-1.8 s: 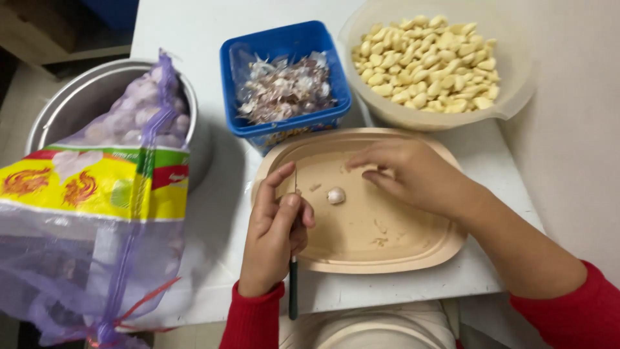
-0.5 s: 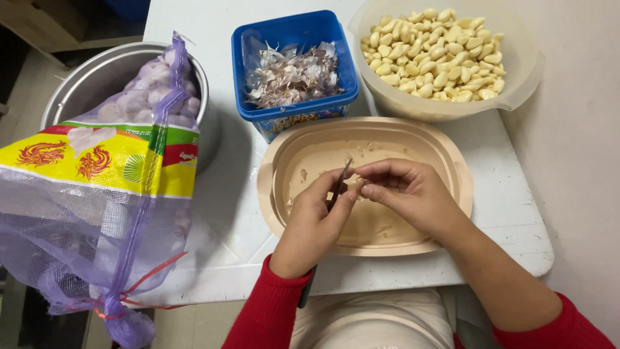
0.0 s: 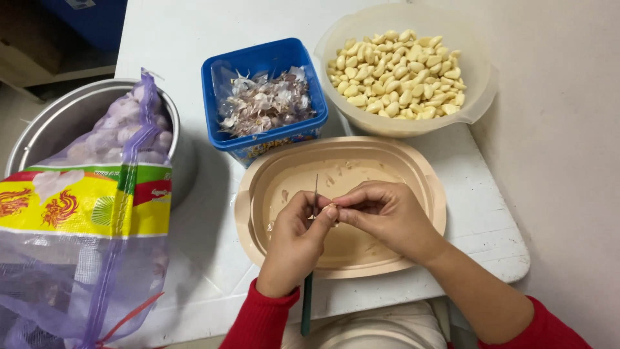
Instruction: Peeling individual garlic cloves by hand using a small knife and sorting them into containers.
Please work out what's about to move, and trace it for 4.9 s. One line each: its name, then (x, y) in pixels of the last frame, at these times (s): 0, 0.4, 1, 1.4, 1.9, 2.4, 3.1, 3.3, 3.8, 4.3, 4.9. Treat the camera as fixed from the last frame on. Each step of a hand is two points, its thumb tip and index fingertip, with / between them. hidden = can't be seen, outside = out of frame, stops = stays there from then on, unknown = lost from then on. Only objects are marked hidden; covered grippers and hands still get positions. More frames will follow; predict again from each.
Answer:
small knife with green handle: (311, 254) (316, 253) (320, 257) (319, 255) (313, 252) (309, 251) (317, 266) (326, 245) (328, 246) (328, 247) (325, 255)
small garlic clove: (334, 207) (342, 204) (342, 210) (342, 212) (334, 203) (329, 204) (347, 191) (348, 189) (353, 191) (354, 192) (347, 193)
left hand: (333, 207)/(333, 210) (337, 202)/(332, 210) (347, 211)/(333, 216) (345, 215)/(332, 212) (326, 205)/(317, 203) (325, 201)/(321, 196) (321, 207)/(334, 187) (342, 214)/(340, 182) (346, 214)/(348, 187) (345, 211)/(348, 189) (333, 212)/(336, 198)
right hand: (336, 218)/(332, 205) (339, 217)/(339, 203) (345, 213)/(346, 205) (347, 212)/(347, 200) (345, 204)/(334, 190) (341, 213)/(330, 204) (351, 190)/(349, 179) (353, 191)/(356, 183) (357, 193)/(360, 183) (354, 201)/(363, 183) (352, 192)/(354, 182)

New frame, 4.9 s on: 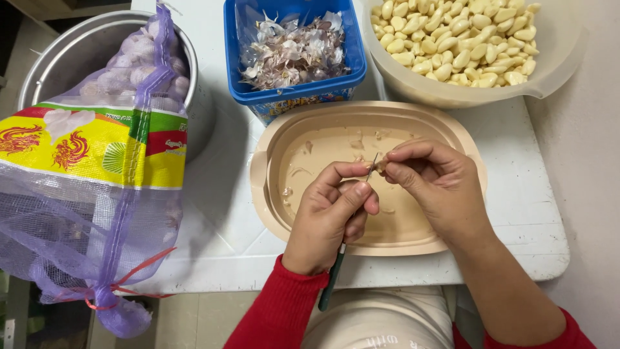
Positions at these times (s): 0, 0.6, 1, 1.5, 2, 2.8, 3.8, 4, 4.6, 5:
small knife with green handle: (349, 231) (353, 234) (353, 229) (347, 234) (345, 228) (352, 233) (349, 233) (336, 229) (239, 106) (284, 197)
small garlic clove: (382, 166) (383, 166) (387, 164) (384, 167) (394, 160) (395, 161) hidden hidden hidden hidden
plump garlic clove: hidden hidden hidden hidden hidden hidden hidden (358, 167) (356, 167) (357, 182)
left hand: (363, 185)/(367, 170) (376, 191)/(378, 163) (373, 188)/(381, 164) (367, 184)/(375, 166) (356, 178)/(363, 159) (374, 188)/(383, 163) (360, 182)/(365, 157) (348, 173)/(353, 152) (259, 66)/(268, 43) (317, 129)/(321, 107)
right hand: (387, 165)/(390, 154) (384, 172)/(390, 158) (383, 173)/(391, 159) (383, 176)/(387, 155) (404, 165)/(400, 151) (402, 165)/(398, 148) (480, 37)/(504, 8) (462, 54)/(457, 42) (370, 159)/(365, 159) (358, 181)/(356, 174)

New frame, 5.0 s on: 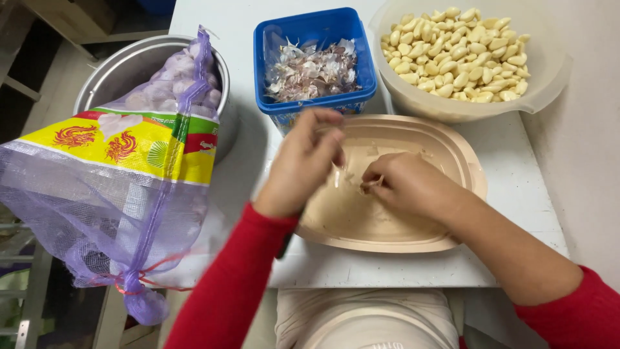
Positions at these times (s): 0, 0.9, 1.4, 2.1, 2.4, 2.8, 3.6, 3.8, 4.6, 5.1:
small knife with green handle: (305, 194) (347, 222) (354, 230) (350, 226) (351, 227) (351, 228) (344, 227) (348, 230) (345, 226) (307, 157)
plump garlic clove: (369, 185) (371, 164) (365, 164) (363, 163) (366, 164) (365, 165) (369, 164) (373, 167) (380, 169) (387, 157)
left hand: (336, 134)/(340, 117) (363, 185)/(368, 162) (360, 177)/(366, 164) (358, 175)/(361, 165) (361, 174)/(364, 165) (360, 175)/(363, 166) (357, 177)/(360, 168) (364, 179)/(369, 171) (357, 177)/(362, 165) (323, 98)/(326, 80)
right hand: (369, 186)/(368, 181) (376, 172)/(379, 156) (370, 167)/(372, 159) (368, 170)/(372, 158) (369, 171)/(374, 159) (370, 171)/(372, 160) (377, 164)/(372, 152) (376, 167)/(378, 155) (384, 168)/(376, 153) (396, 159)/(385, 140)

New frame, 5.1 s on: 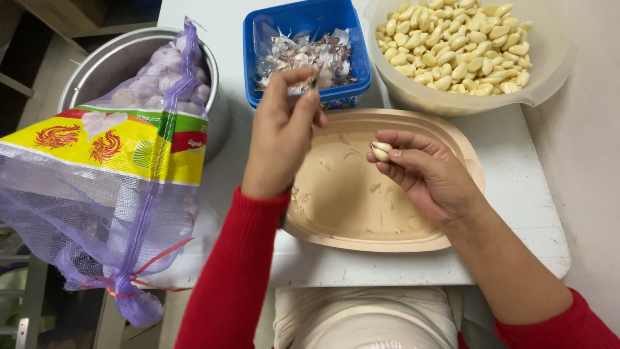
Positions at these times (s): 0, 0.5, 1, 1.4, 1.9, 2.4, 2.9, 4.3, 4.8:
small knife with green handle: (297, 155) (268, 102) (337, 198) (334, 200) (331, 201) (346, 217) (346, 223) stops
plump garlic clove: (381, 154) (385, 148) (374, 153) (366, 157) (364, 159) (380, 149) (387, 149) stops
slender garlic clove: (383, 146) (387, 140) (379, 148) (374, 153) (381, 162) hidden hidden (412, 157) (408, 153)
left hand: (313, 93)/(315, 73) (291, 57)/(290, 35) (375, 155)/(370, 143) (363, 157)/(363, 152) (363, 160)/(361, 151) (362, 170)/(370, 139) (366, 182)/(375, 144) (365, 176)/(375, 145) (367, 174)/(376, 146)
right hand: (391, 155)/(380, 135) (394, 150)/(388, 130) (383, 160)/(377, 137) (377, 164)/(373, 141) (371, 173)/(372, 150) (386, 154)/(379, 135) (391, 156)/(390, 139) (383, 158)/(395, 140) (389, 154)/(393, 137)

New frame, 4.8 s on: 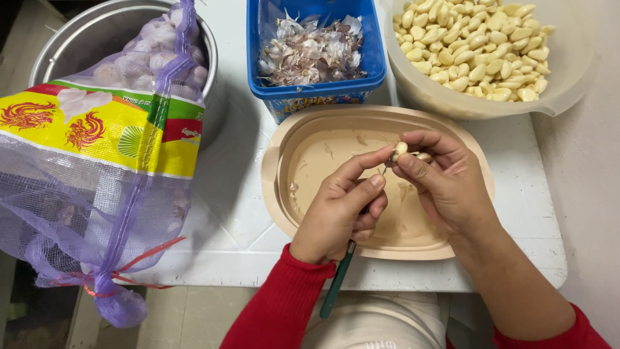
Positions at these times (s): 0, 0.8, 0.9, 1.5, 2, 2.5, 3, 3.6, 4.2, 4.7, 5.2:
small knife with green handle: (356, 235) (334, 232) (335, 232) (349, 230) (354, 233) (344, 236) stops
left hand: (381, 178)/(392, 148) (370, 184)/(388, 156) (370, 184)/(388, 156) (375, 179)/(390, 153) (379, 176)/(394, 155) (376, 177)/(388, 154) (374, 177)/(386, 156) (375, 179)/(385, 153) (371, 178)/(385, 158) (368, 178)/(381, 156) (369, 177)/(380, 154)
right hand: (403, 157)/(407, 139) (389, 165)/(399, 141) (388, 163)/(398, 139) (393, 159)/(403, 141) (405, 151)/(409, 140) (405, 152)/(404, 140) (406, 152)/(402, 140) (391, 157)/(395, 140) (389, 158)/(396, 138) (401, 156)/(393, 141) (401, 155)/(391, 136)

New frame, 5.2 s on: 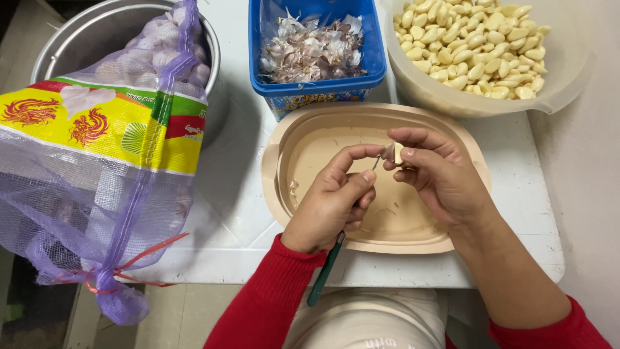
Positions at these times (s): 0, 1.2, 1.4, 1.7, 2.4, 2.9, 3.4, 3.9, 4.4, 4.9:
small knife with green handle: (345, 229) (347, 219) (350, 220) (350, 225) (351, 225) (350, 219) (335, 219) (335, 227) (336, 225) (343, 224)
plump garlic clove: (397, 153) (400, 140) (389, 143) (383, 148) (381, 151) (380, 154) (381, 149) hidden hidden hidden
slender garlic clove: hidden (416, 163) (416, 163) (417, 163) (419, 162) (418, 165) (468, 124) (536, 70) (401, 162) (396, 148)
left hand: (372, 173)/(382, 151) (367, 168)/(376, 139) (371, 171)/(375, 135) (374, 176)/(376, 133) (372, 171)/(378, 139) (368, 167)/(374, 137) (350, 163)/(359, 144) (363, 170)/(373, 170) (353, 169)/(364, 147) (367, 177)/(375, 149)
right hand: (402, 152)/(392, 133) (415, 137)/(404, 133) (401, 146)/(393, 135) (392, 153)/(388, 139) (386, 157)/(387, 142) (383, 158)/(384, 144) (388, 153)/(384, 141) (512, 71)/(521, 18) (395, 173)/(396, 148) (399, 156)/(397, 133)

